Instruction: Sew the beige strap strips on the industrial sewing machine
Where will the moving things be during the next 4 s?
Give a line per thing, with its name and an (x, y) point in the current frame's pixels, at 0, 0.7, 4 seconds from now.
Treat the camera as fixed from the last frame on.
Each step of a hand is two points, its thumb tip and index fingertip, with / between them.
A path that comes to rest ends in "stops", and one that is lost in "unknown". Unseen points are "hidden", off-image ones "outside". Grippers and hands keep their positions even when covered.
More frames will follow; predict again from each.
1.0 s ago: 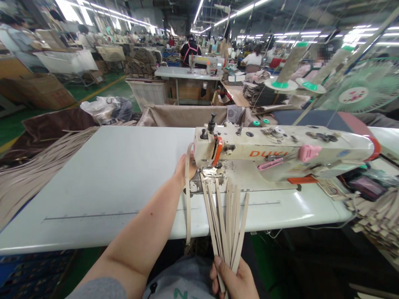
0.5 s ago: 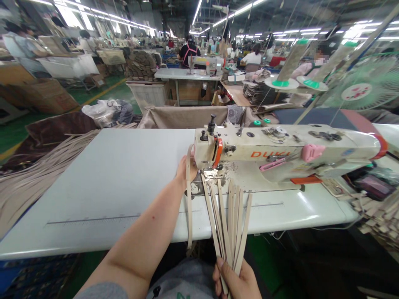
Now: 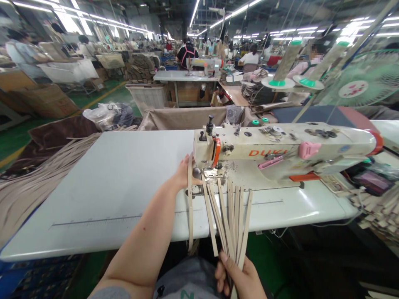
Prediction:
bundle of beige strap strips: (233, 228) (233, 229) (229, 221)
right hand: (221, 248)/(217, 273) (220, 249)/(216, 245) (214, 230)/(217, 237)

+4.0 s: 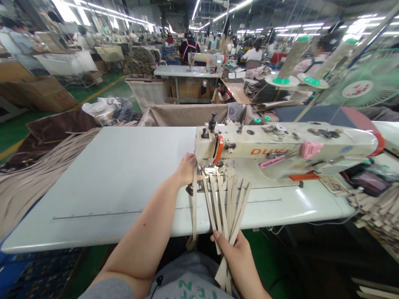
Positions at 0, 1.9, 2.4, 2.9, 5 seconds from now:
bundle of beige strap strips: (229, 218) (234, 221) (233, 218) (233, 218) (240, 229)
right hand: (213, 226)/(217, 232) (218, 240)/(220, 242) (215, 231)/(219, 233) (214, 228)/(219, 232) (232, 232)/(222, 231)

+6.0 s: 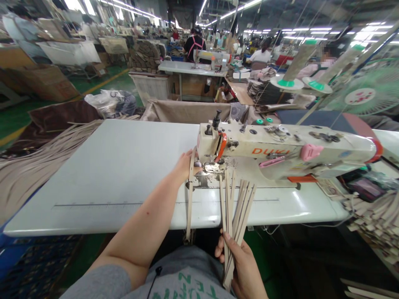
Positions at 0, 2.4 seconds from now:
bundle of beige strap strips: (234, 220) (227, 211)
left hand: (200, 168)/(201, 158) (201, 176)/(204, 155)
right hand: (224, 229)/(221, 235) (215, 218)/(214, 219)

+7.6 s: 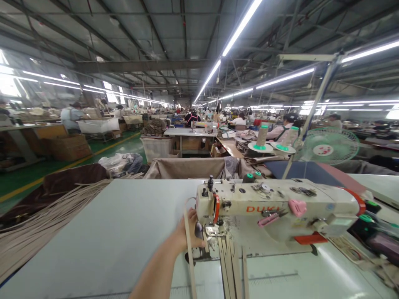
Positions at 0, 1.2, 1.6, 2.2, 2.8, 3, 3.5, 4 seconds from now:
long beige strap: (190, 249) (187, 264) (187, 266) (188, 267) (188, 268) (188, 265) (191, 269) (199, 272)
left hand: (202, 247)/(204, 212) (199, 221)/(201, 220) (198, 221)/(202, 218) unknown

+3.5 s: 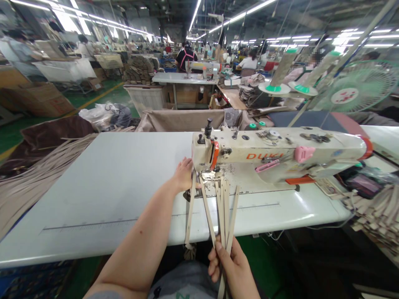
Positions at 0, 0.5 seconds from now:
right hand: (216, 238)/(215, 242) (223, 242)/(216, 243)

